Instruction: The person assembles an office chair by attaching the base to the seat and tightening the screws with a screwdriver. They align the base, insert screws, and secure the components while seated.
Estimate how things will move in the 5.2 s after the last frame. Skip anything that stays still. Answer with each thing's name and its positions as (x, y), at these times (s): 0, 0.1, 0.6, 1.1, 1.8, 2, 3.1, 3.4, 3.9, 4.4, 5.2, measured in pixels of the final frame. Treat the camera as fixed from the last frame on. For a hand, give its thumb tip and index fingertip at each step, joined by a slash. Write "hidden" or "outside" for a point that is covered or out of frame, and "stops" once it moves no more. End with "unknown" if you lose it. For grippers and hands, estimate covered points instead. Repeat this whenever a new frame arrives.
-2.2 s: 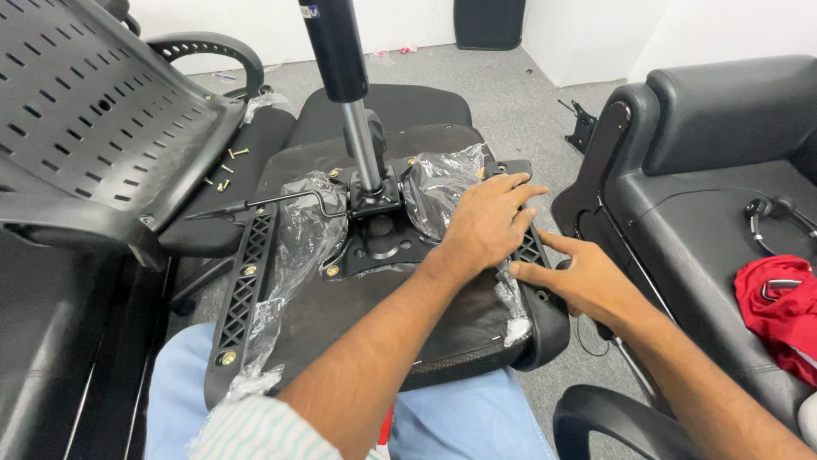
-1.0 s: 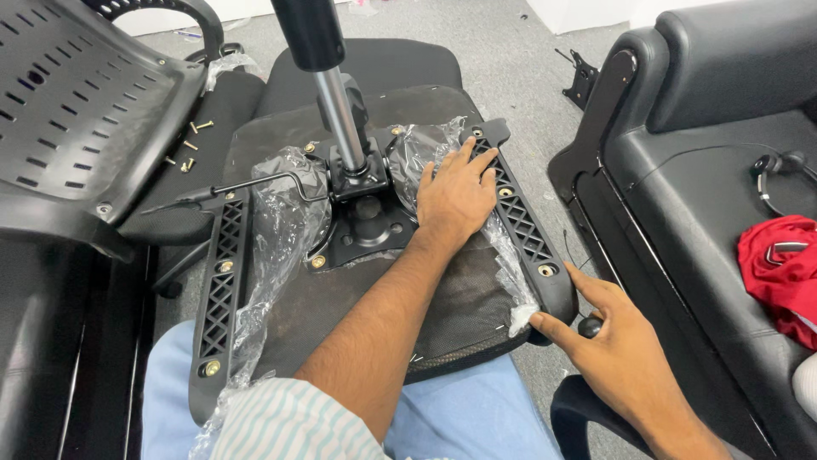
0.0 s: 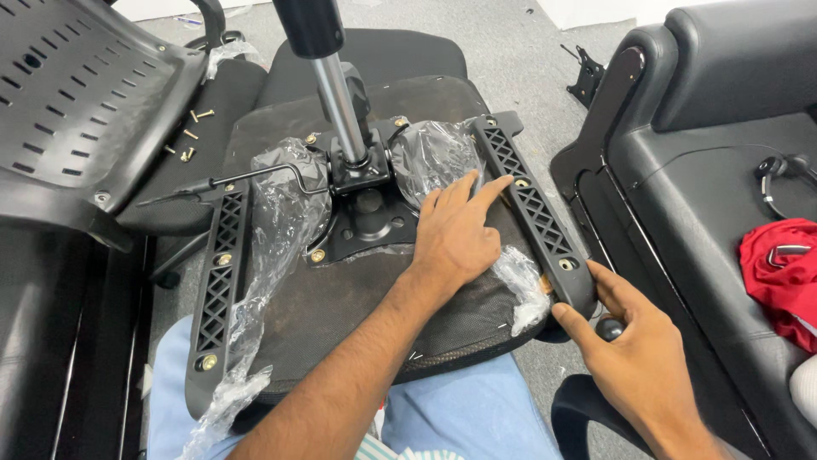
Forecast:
black-handled screwdriver: (610, 330) (606, 336) (615, 346) (613, 346) hidden hidden hidden hidden hidden hidden hidden
black plastic armrest with lattice bracket: (543, 222) (537, 227) (541, 237) (539, 238) (538, 234) (537, 234) (539, 232) (537, 228) (537, 226) (535, 221) (532, 221)
left hand: (486, 231)/(505, 174) (487, 224)/(507, 174) (553, 214)/(505, 164) (551, 222)/(507, 169) (539, 210)/(509, 167) (535, 208)/(510, 168) (211, 123)/(217, 117) (215, 143)/(211, 150) (215, 143)/(205, 141) (218, 141)/(203, 130) (211, 105)/(201, 91)
right hand: (560, 310)/(596, 268) (554, 319)/(590, 272) (549, 335)/(588, 279) (544, 334)/(587, 280) (541, 253)/(546, 227) (542, 259)/(552, 234) (528, 263)/(561, 224) (522, 258)/(557, 218) (525, 258)/(561, 220) (523, 255)/(558, 216) (523, 253)/(556, 215)

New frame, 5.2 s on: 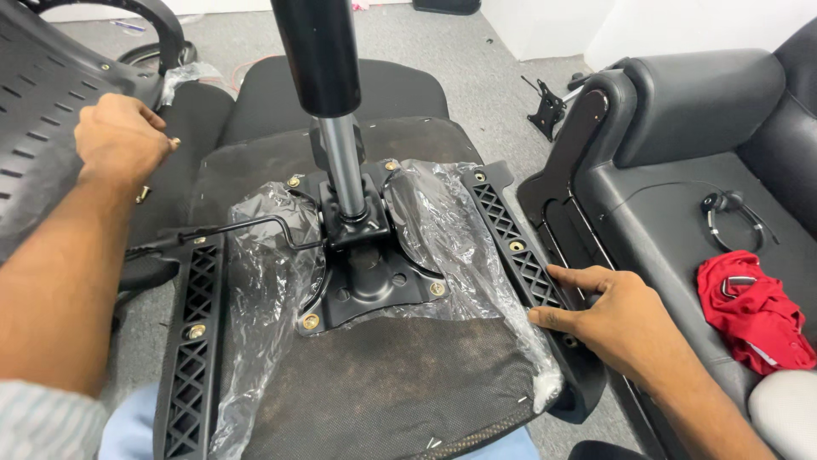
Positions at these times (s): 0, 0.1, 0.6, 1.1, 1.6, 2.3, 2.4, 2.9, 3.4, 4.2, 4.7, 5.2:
black-handled screwdriver: hidden hidden hidden (642, 393) (625, 388) (626, 388) (625, 387) (623, 386) (637, 385) (659, 382) (662, 310) (641, 321)
brass screw: (172, 143) (184, 146) (443, 224) (581, 259) (574, 270) (577, 277) (577, 276) (579, 278) (582, 282) (582, 275) (581, 323) (574, 338)
left hand: (172, 144)/(160, 128) (180, 144)/(181, 137) (444, 233)/(442, 230) (580, 265)/(571, 261) (574, 277)/(566, 274) (576, 284)/(570, 279) (576, 284)/(570, 278) (580, 286)/(573, 281) (579, 291)/(571, 281) (579, 293)/(580, 264) (559, 325)/(569, 300) (561, 327)/(571, 307)
right hand: (529, 317)/(556, 273) (531, 319)/(556, 275) (538, 316)/(558, 276) (561, 302)/(554, 288) (563, 382)/(580, 326) (563, 384)/(580, 335) (564, 386)/(577, 332) (563, 388)/(579, 334) (592, 300)/(600, 276) (588, 283)/(591, 283) (599, 317)/(598, 312) (581, 337)/(582, 328)

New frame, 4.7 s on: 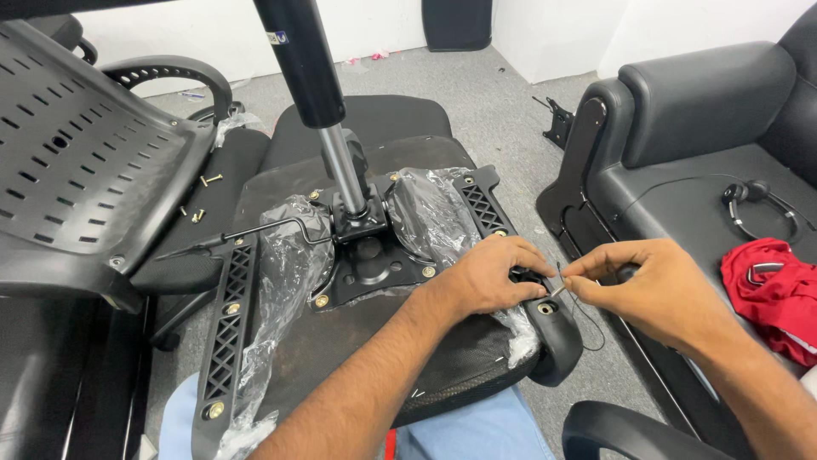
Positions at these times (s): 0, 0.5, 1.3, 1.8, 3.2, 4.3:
black-handled screwdriver: (628, 273) (610, 285) hidden hidden (653, 214) (591, 197)
brass screw: (558, 291) (552, 305) (549, 309) hidden (540, 286) (541, 290)
black plastic armrest with lattice bracket: (521, 271) (524, 273) (525, 274) (524, 272) (517, 254) (517, 256)
left hand: (542, 297)/(552, 275) (545, 299)/(555, 282) (545, 295)/(557, 281) (544, 292)/(554, 281) (541, 298)/(531, 274) (538, 302)/(535, 279)
right hand: (572, 283)/(574, 281) (556, 302)/(561, 296) (552, 308)/(557, 302) (538, 306)/(565, 312) (672, 168)/(680, 141) (604, 183)/(605, 116)

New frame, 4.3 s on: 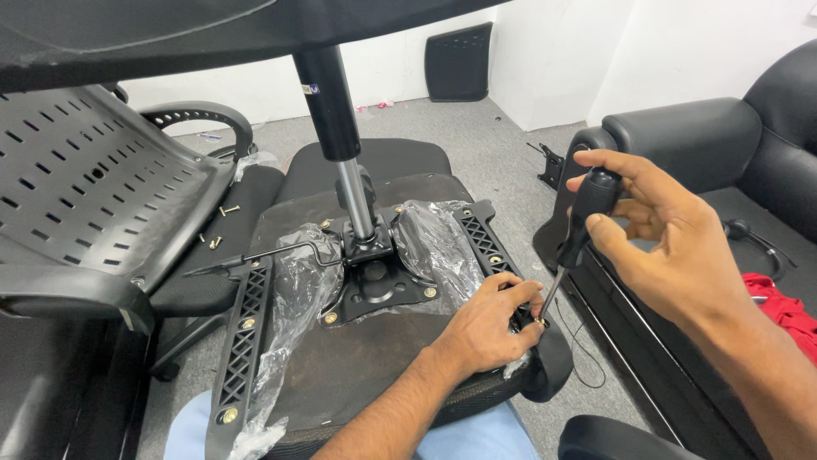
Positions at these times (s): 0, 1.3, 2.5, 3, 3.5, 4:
black-handled screwdriver: (578, 233) (577, 236) (557, 240) (549, 235) (552, 244) (561, 243)
left hand: (538, 332)/(534, 311) (544, 329)/(545, 317) (539, 328)/(546, 318) (539, 326)/(543, 318) (541, 328)/(545, 314) (539, 328)/(542, 294)
right hand: (588, 220)/(585, 164) (584, 222)/(586, 168) (550, 230)/(568, 172) (553, 229)/(561, 169) (568, 237)/(578, 180) (564, 232)/(593, 169)

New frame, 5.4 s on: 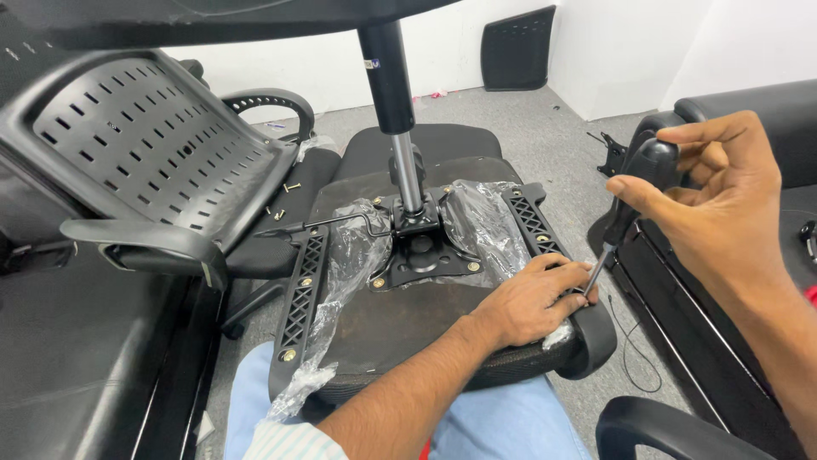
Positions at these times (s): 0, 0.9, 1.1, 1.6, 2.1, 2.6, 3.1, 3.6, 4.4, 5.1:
black-handled screwdriver: (628, 208) (618, 212) (619, 215) (621, 216) (608, 213) (606, 211) (604, 219) (604, 216) (616, 228) (625, 234)
left hand: (581, 304)/(587, 300) (582, 301)/(592, 286) (585, 304)/(592, 299) (580, 305)/(589, 301) (581, 305)/(594, 297) (583, 306)/(586, 271) (578, 306)/(587, 297) (574, 306)/(583, 299) (577, 315)/(586, 307) (583, 321)/(586, 311)
right hand: (619, 178)/(666, 133) (621, 189)/(660, 143) (611, 186)/(658, 137) (611, 187)/(653, 143) (598, 197)/(630, 143) (620, 198)/(633, 143) (604, 208)/(626, 152) (620, 205)/(622, 150) (603, 213)/(628, 157) (634, 215)/(658, 162)

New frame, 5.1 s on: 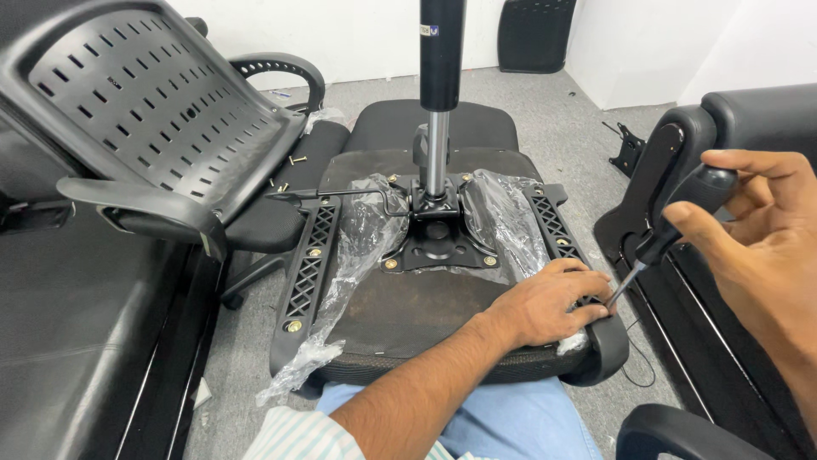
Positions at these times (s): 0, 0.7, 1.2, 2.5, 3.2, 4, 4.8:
right hand: (679, 211)/(714, 156) (664, 217)/(709, 152) (676, 211)/(708, 161) (668, 209)/(692, 160) (657, 213)/(705, 164) (672, 221)/(708, 170) (660, 225)/(711, 169)

